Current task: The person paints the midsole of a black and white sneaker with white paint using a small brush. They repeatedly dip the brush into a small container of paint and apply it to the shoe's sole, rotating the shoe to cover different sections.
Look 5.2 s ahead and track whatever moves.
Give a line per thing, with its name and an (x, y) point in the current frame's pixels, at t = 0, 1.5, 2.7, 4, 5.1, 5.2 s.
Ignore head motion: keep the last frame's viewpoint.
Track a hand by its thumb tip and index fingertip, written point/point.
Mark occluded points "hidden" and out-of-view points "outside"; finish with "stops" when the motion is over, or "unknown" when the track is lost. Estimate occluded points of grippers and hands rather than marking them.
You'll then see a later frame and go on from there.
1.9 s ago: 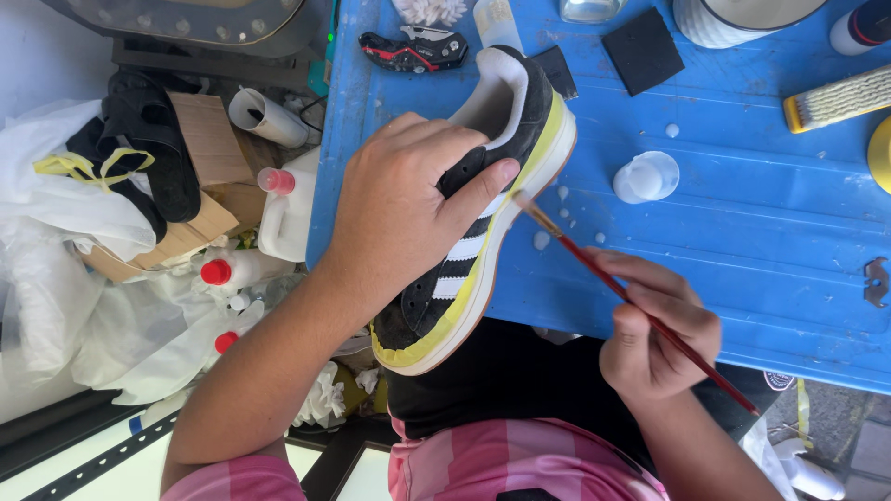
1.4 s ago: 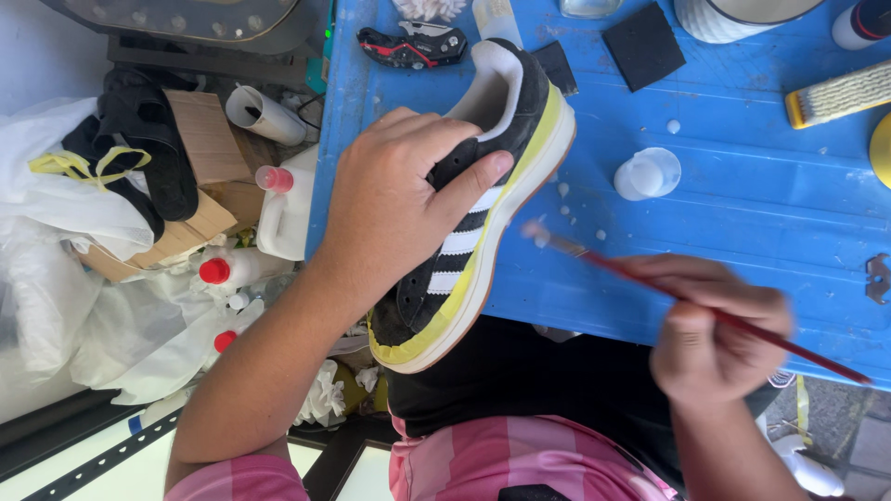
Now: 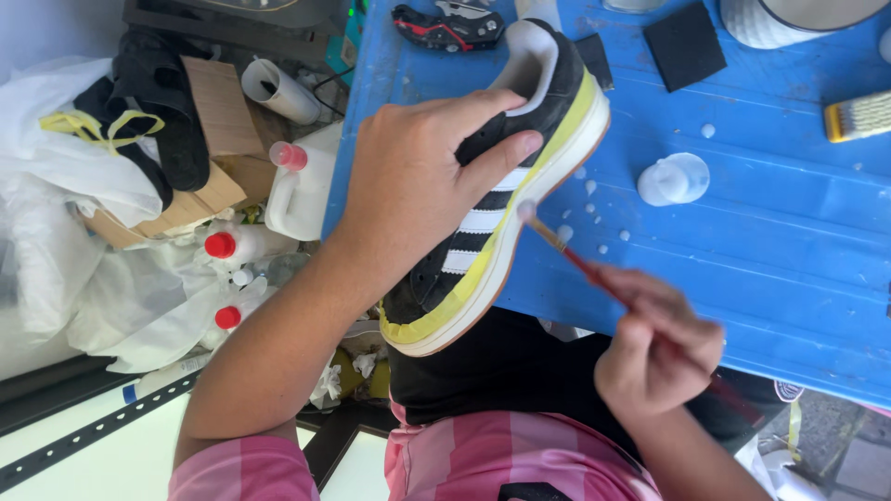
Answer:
small red paintbrush: (640, 313) (688, 285) (818, 191) (644, 308) (646, 339) (644, 351)
left hand: (539, 139)/(516, 97) (522, 131)/(496, 111) (529, 120)/(499, 103) (526, 127)/(494, 110) stops
right hand: (643, 321)/(665, 302) (679, 290)/(694, 279) (787, 168)/(801, 186) (661, 315)/(663, 292) (643, 357)/(664, 334) (642, 356)/(660, 338)

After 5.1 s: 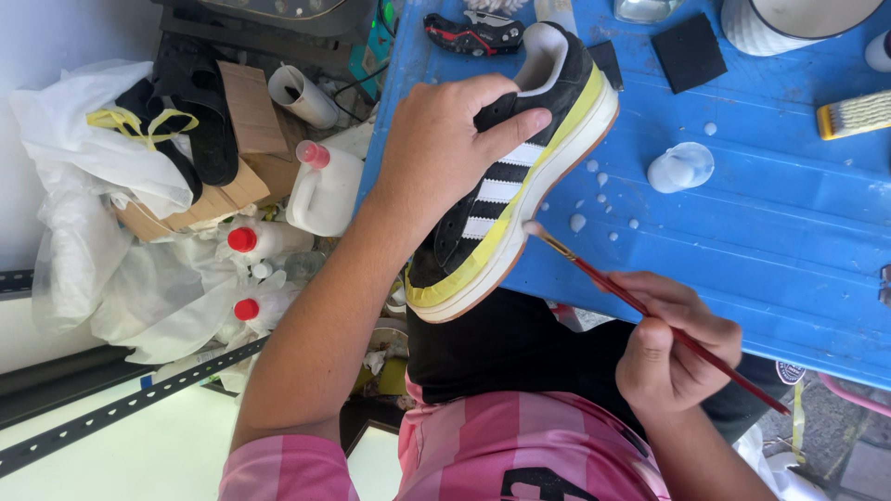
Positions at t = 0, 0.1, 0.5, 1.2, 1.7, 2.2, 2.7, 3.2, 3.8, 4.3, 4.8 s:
black and white sneaker: (515, 174) (514, 174) (516, 174) (518, 170) (515, 170) (514, 171) (512, 173) (510, 167) (483, 171) (467, 145) (459, 140)
small red paintbrush: (654, 317) (651, 329) (681, 276) (667, 269) (667, 257) (721, 224) (719, 258) (839, 212) (833, 182) (751, 206) (729, 241)
left hand: (547, 120)/(520, 109) (551, 121)/(519, 107) (550, 119)/(524, 102) (548, 117)/(523, 112) (549, 116)/(523, 103) (546, 117)/(521, 109) (546, 118)/(507, 105) (549, 93)/(499, 97) (489, 89)/(441, 100) (472, 81)/(428, 94) (467, 70)/(422, 92)
right hand: (652, 333)/(671, 313) (650, 333)/(666, 317) (679, 283)/(684, 276) (658, 273)/(658, 257) (658, 254)/(660, 242) (705, 225)/(707, 218) (728, 254)/(725, 249) (853, 216)/(856, 217) (833, 164)/(829, 180) (802, 205)/(780, 212) (729, 238)/(729, 231)

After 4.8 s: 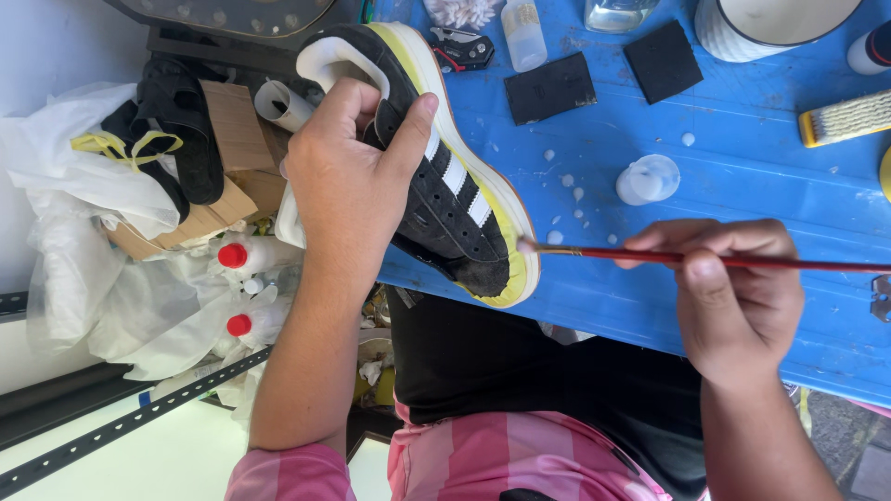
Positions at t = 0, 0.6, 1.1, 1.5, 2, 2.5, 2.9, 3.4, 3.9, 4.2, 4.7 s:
black and white sneaker: (429, 167) (435, 178) (429, 173) (423, 170) (423, 170) (420, 166) (422, 163) (422, 155) (401, 175) (408, 178) (425, 188)
small red paintbrush: (704, 259) (678, 209) (644, 202) (639, 239) (639, 235) (670, 273) (677, 269) (692, 234) (814, 248) (810, 224) (806, 190)
left hand: (431, 100)/(389, 122) (415, 112)/(394, 134) (405, 114)/(385, 138) (394, 113)/(379, 140) (392, 113)/(378, 144) (393, 104)/(374, 139) (384, 101)/(371, 133) (382, 102)/(368, 129) (370, 90)/(341, 122) (394, 93)/(358, 113) (433, 102)/(392, 114)
right hand: (703, 256)/(705, 248) (703, 210)/(700, 208) (683, 199)/(672, 203) (680, 237)/(666, 243) (682, 237)/(670, 237) (706, 268)/(696, 266) (713, 265)/(704, 257) (722, 243)/(714, 234) (859, 273)/(864, 257) (773, 201)/(795, 212) (801, 178)/(796, 190)

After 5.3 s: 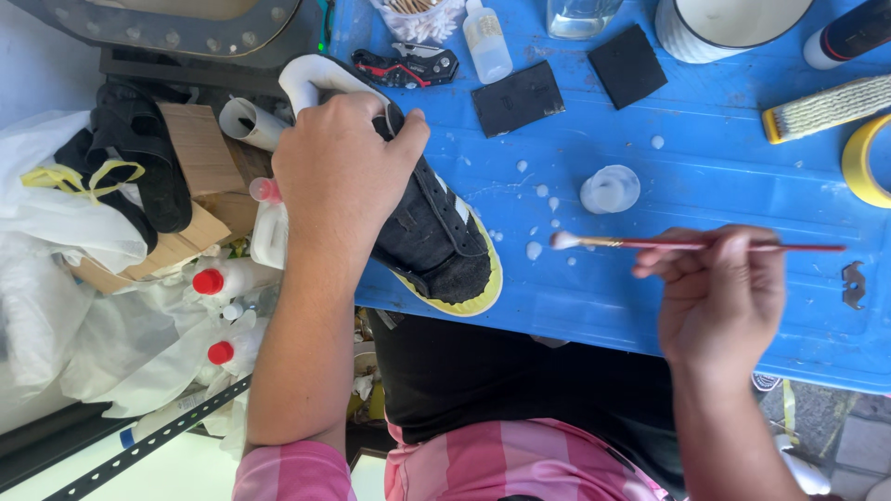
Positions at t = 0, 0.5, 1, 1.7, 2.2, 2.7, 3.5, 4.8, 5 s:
black and white sneaker: (409, 198) (390, 192) (380, 179) (371, 157) (370, 166) (371, 171) (366, 174) (374, 191) (372, 191)
small red paintbrush: (699, 245) (642, 258) (638, 257) (621, 235) (622, 259) (642, 263) (685, 251) (743, 195) (747, 204)
left hand: (417, 113)/(383, 130) (375, 107)/(345, 146) (343, 89)/(324, 143) (314, 82)/(300, 128) (299, 84)/(298, 133) (303, 84)/(293, 141) (308, 96)/(291, 144) (377, 271)/(375, 239) (373, 258)/(379, 242)
right hand: (742, 239)/(712, 255) (679, 258)/(658, 255) (677, 260)/(660, 257) (662, 238)/(645, 229) (666, 256)/(648, 252) (679, 263)/(665, 257) (721, 254)/(711, 247) (765, 190)/(763, 196) (805, 203)/(791, 205)

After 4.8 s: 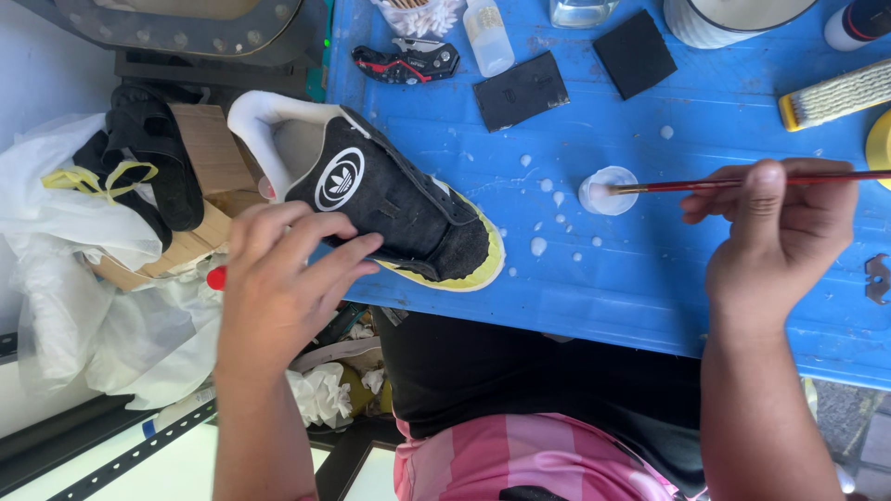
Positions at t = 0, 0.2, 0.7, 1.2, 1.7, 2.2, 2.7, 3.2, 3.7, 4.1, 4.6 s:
small red paintbrush: (745, 182) (751, 191) (691, 245) (659, 211) (688, 213) (651, 223) (648, 216) (658, 245) (676, 264) (757, 220) (735, 179)
left hand: (375, 272)/(371, 240) (371, 259)/(376, 243) (391, 243)/(378, 225) (396, 255)/(383, 234) (395, 251)/(386, 233) (395, 248)/(383, 226) (391, 247)/(384, 228) (396, 240)/(386, 224) (398, 240)/(390, 220) stops
right hand: (767, 176)/(766, 183) (810, 189)/(796, 191) (724, 254)/(712, 250) (691, 218)/(679, 217) (718, 218)/(705, 224) (688, 226)/(676, 225) (680, 223)/(670, 220) (679, 251)/(676, 247) (685, 267)/(701, 263) (735, 208)/(764, 211) (751, 163)/(750, 178)

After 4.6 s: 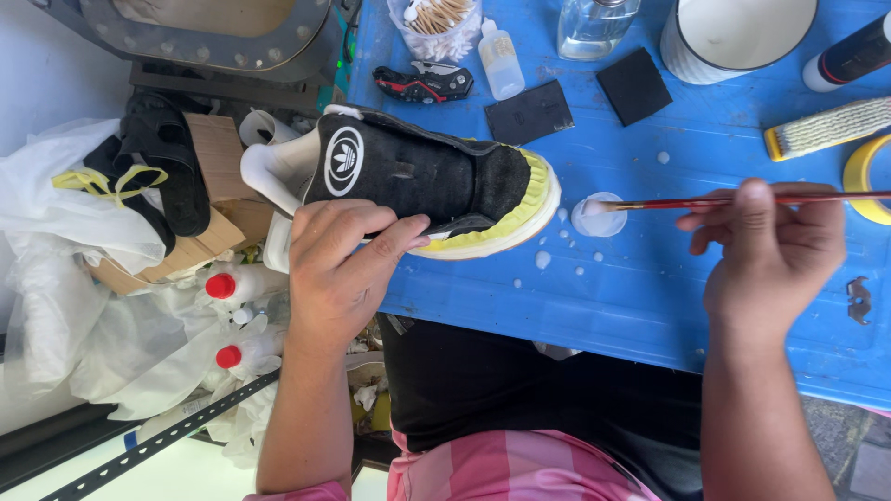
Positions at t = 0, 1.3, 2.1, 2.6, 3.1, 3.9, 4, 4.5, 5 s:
black and white sneaker: (404, 184) (409, 178) (413, 181) (411, 180) (406, 180) (412, 175) (409, 179) (405, 171) (408, 206)
small red paintbrush: (738, 202) (696, 263) (714, 214) (711, 221) (702, 212) (673, 203) (675, 205) (740, 218) (747, 253)
left hand: (422, 241)/(421, 219) (434, 229)/(428, 199) (428, 234)/(425, 211) (427, 240)/(425, 212) (421, 237)/(416, 210) (421, 235)/(418, 206) (424, 239)/(420, 210) (405, 213)/(399, 185) (417, 196)/(403, 182)
right hand: (753, 188)/(751, 202) (705, 278)/(716, 262) (751, 218)/(738, 223) (736, 226)/(738, 219) (729, 217)/(720, 220) (713, 210)/(700, 206) (711, 212)/(697, 209) (783, 231)/(765, 230) (812, 272)/(790, 273)

